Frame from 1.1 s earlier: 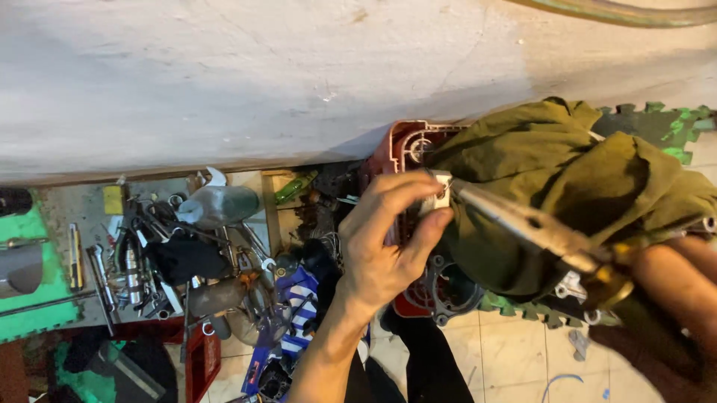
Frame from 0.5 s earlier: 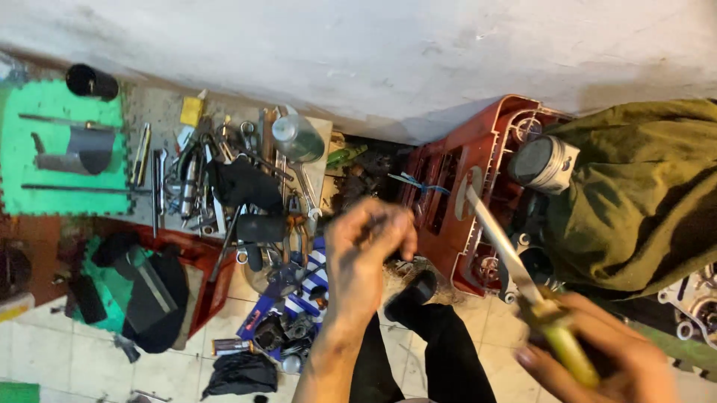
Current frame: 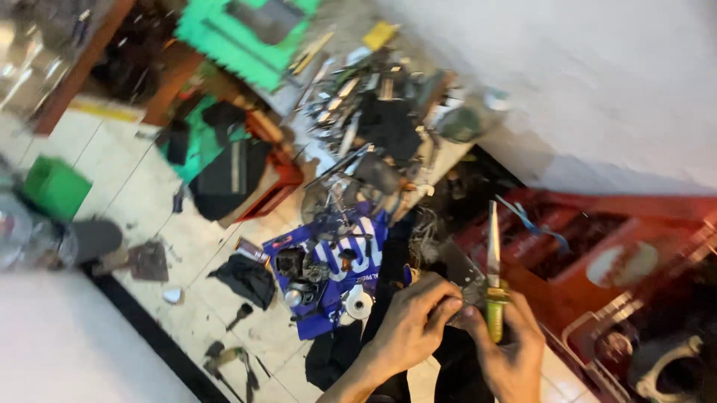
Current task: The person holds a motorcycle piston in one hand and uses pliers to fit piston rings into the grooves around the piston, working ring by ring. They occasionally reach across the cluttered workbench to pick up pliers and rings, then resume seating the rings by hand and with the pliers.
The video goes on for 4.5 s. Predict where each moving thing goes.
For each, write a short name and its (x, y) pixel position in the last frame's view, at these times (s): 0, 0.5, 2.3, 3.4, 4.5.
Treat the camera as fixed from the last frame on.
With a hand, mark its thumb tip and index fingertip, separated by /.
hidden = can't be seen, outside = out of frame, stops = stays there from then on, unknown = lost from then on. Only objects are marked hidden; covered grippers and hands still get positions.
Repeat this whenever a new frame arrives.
yellow-handled long-nose pliers: (494, 289) (404, 228) (426, 223) (382, 108) (392, 205)
small black plastic cup: outside outside (320, 20) (341, 127) (322, 41)
left hand: (460, 302)/(455, 299) (382, 249)/(378, 253) (312, 54)/(304, 35) (313, 113)/(302, 101) (329, 61)/(305, 21)
right hand: (466, 310)/(472, 300) (395, 256)/(395, 243) (406, 263)/(407, 243) (353, 152)/(362, 135) (377, 236)/(381, 215)

